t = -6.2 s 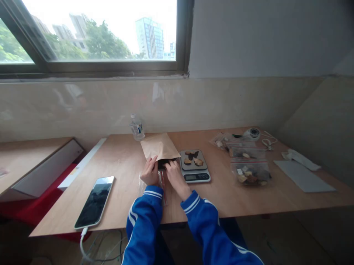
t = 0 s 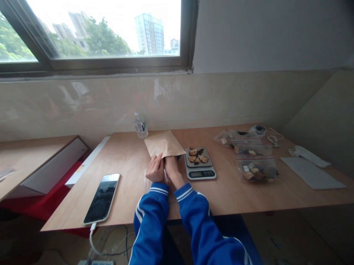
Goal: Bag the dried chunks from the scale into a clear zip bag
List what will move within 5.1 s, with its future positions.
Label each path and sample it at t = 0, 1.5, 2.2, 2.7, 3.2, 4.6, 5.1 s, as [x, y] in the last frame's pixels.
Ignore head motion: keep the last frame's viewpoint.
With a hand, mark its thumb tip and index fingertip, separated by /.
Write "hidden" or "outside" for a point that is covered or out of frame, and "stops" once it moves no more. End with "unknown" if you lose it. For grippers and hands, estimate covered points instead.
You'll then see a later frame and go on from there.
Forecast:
right hand: [159, 153]/[159, 151] [211, 156]/[210, 147] [204, 164]/[203, 163] [215, 157]/[210, 153] [220, 158]/[215, 155] unknown

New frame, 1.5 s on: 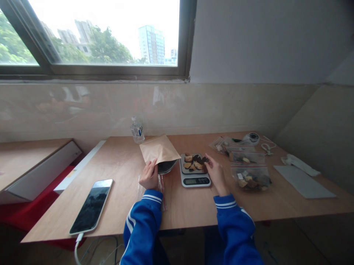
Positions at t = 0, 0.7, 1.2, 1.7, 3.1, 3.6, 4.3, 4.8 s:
right hand: [206, 163]/[205, 154] [199, 171]/[198, 170] [210, 164]/[206, 160] [215, 165]/[210, 162] unknown

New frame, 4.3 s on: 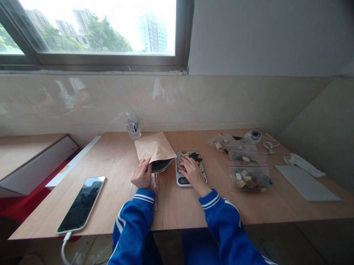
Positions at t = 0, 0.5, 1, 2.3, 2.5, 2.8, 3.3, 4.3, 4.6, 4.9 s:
brown kraft paper pouch: [155, 149] [155, 149] [156, 149] [155, 149] [155, 148] [155, 149] [156, 149] [147, 149] stops
clear zip bag with red strip: [147, 190] [147, 190] [147, 190] [147, 190] [147, 190] [147, 190] [147, 190] [146, 187] [169, 193] [169, 189]
left hand: [149, 163]/[150, 158] [149, 164]/[151, 159] [150, 164]/[151, 158] [150, 164]/[151, 158] [149, 163]/[150, 158] [149, 163]/[151, 158] [150, 163]/[151, 158] [154, 189]/[152, 192] [174, 198]/[171, 203] [154, 188]/[156, 199]
right hand: [180, 168]/[178, 165] [178, 203]/[172, 204] [179, 202]/[172, 203] [161, 166]/[156, 164] [160, 167]/[154, 165] [193, 172]/[193, 168] [216, 176]/[212, 171] [221, 185]/[215, 182] [181, 199]/[178, 193] [193, 190]/[189, 196]

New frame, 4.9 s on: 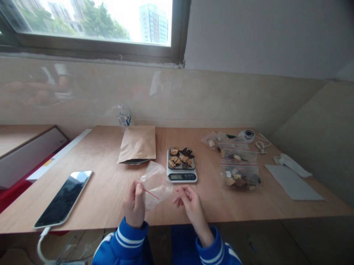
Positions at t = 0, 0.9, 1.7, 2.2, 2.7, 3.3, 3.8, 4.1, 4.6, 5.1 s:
clear zip bag with red strip: [155, 185] [149, 164] [150, 163] [149, 164] [149, 165] [148, 164] [148, 165] [148, 164] [142, 165] [142, 164]
pile of dried brown chunks: [181, 158] [178, 158] [178, 155] [161, 158] [152, 165] [152, 166] [153, 156] [149, 162] [143, 163] [143, 163]
left hand: [139, 183]/[141, 195] [151, 168]/[151, 178] [153, 168]/[152, 177] [151, 169]/[152, 177] [147, 167]/[149, 175] [148, 167]/[150, 176] [147, 167]/[151, 174] [140, 168]/[146, 175] [131, 173]/[139, 177] [133, 172]/[142, 175]
right hand: [180, 187]/[177, 192] [181, 163]/[183, 152] [181, 155]/[180, 150] [156, 162]/[154, 151] [166, 158]/[167, 148] [174, 155]/[173, 155] [147, 159]/[147, 149] [163, 153]/[156, 149] [158, 187]/[153, 186] [158, 146]/[154, 141]

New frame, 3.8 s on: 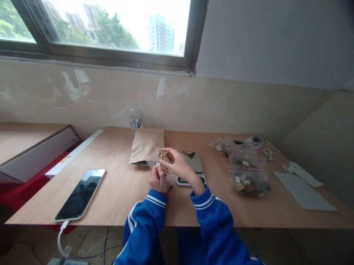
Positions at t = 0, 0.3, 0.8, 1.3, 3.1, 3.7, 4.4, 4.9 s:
clear zip bag with red strip: [160, 166] [161, 165] [156, 165] [156, 165] [157, 163] [159, 166] [189, 185] [191, 185]
pile of dried brown chunks: [166, 158] [161, 163] [156, 163] [156, 164] [156, 163] [159, 165] [190, 190] [191, 190]
left hand: [159, 168]/[162, 175] [153, 169]/[158, 175] [145, 173]/[152, 177] [147, 171]/[154, 175] [150, 170]/[155, 175] [160, 175]/[164, 178] [178, 174]/[177, 172] [177, 172]/[175, 173]
right hand: [161, 160]/[161, 151] [177, 154]/[170, 151] [168, 188]/[163, 187] [173, 148]/[168, 143] [180, 148]/[178, 144] [171, 171]/[168, 163] [206, 178]/[200, 177] [213, 178]/[208, 177]

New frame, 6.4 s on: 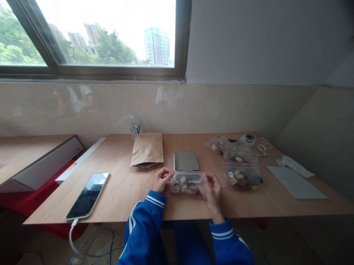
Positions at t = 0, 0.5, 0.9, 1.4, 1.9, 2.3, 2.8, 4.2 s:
clear zip bag with red strip: [186, 183] [186, 184] [186, 185] [185, 185] [185, 187] [185, 187] [185, 188] [180, 187]
pile of dried brown chunks: [186, 188] [186, 188] [186, 188] [184, 190] [184, 191] [184, 192] [185, 192] [179, 191]
left hand: [173, 173]/[171, 174] [177, 175]/[175, 175] [177, 175]/[174, 176] [179, 176]/[176, 173] [179, 177]/[177, 177] [180, 177]/[176, 177] [182, 180]/[180, 180] [175, 173]/[174, 177]
right hand: [204, 175]/[204, 175] [200, 176]/[199, 174] [200, 177]/[199, 176] [197, 178]/[198, 174] [196, 178]/[195, 178] [194, 178]/[194, 177] [192, 180]/[192, 179] [182, 174]/[181, 178]

